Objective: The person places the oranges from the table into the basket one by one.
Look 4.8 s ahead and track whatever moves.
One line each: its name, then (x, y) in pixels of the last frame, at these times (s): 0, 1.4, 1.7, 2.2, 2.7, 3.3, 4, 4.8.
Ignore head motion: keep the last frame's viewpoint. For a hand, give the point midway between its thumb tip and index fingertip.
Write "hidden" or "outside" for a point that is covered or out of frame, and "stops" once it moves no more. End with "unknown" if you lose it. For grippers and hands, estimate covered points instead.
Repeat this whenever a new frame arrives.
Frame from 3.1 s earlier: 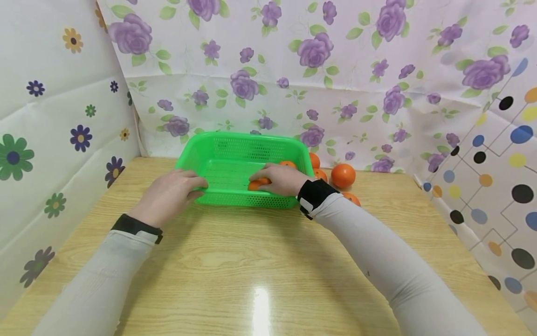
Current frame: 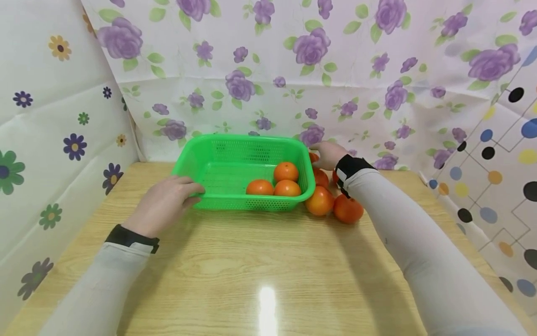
round orange: (313, 159) (312, 157) (312, 158) (312, 157) (314, 154) (323, 147) (326, 143) (291, 147)
right hand: (305, 159) (302, 160) (302, 160) (303, 159) (306, 158) (317, 147) (319, 143) (285, 146)

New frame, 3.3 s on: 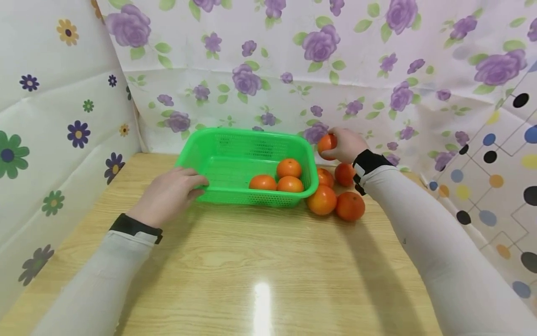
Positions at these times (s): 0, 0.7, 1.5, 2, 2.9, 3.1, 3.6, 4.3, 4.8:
round orange: (328, 145) (331, 141) (298, 143) (278, 151) (267, 159) (265, 160) (265, 162) (262, 169) (261, 168)
right hand: (321, 145) (324, 141) (291, 143) (271, 150) (260, 158) (259, 160) (257, 161) (256, 165) (256, 166)

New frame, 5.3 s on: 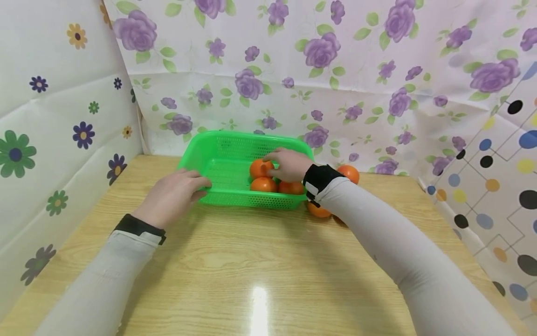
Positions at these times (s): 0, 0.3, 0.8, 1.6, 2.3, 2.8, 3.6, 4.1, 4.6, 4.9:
right hand: (262, 168) (273, 166) (289, 172) (317, 188) (314, 197) (312, 197) (312, 199) (313, 200) (312, 202) (313, 206)

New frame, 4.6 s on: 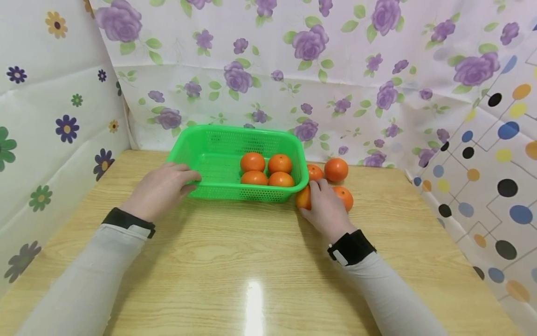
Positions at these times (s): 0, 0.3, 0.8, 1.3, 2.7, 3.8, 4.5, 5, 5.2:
round orange: (308, 198) (309, 201) (312, 210) (302, 203) (240, 165) (228, 169) (226, 180) stops
right hand: (302, 195) (303, 199) (306, 208) (297, 202) (236, 163) (221, 170) (221, 179) stops

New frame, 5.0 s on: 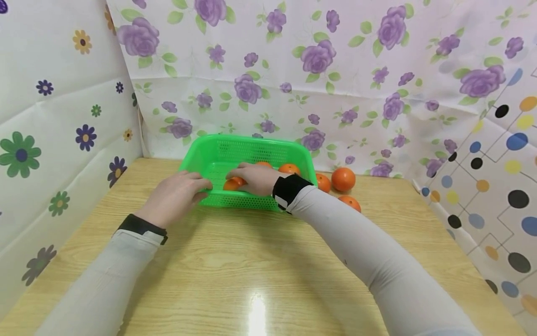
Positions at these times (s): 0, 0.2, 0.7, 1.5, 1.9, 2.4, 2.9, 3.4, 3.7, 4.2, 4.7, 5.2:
right hand: (230, 185) (232, 184) (259, 170) (307, 165) (319, 173) (314, 180) (312, 181) (310, 183) (306, 184) (306, 185) (310, 184) (317, 182)

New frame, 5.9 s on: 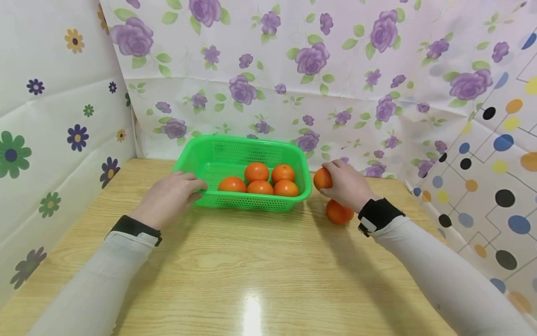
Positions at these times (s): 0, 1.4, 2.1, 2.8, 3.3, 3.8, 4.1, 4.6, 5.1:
round orange: (324, 179) (289, 166) (271, 166) (266, 165) (259, 163) (251, 161) (246, 159) (239, 160) (233, 163)
right hand: (318, 179) (283, 166) (264, 166) (260, 166) (254, 164) (246, 160) (241, 158) (234, 158) (227, 161)

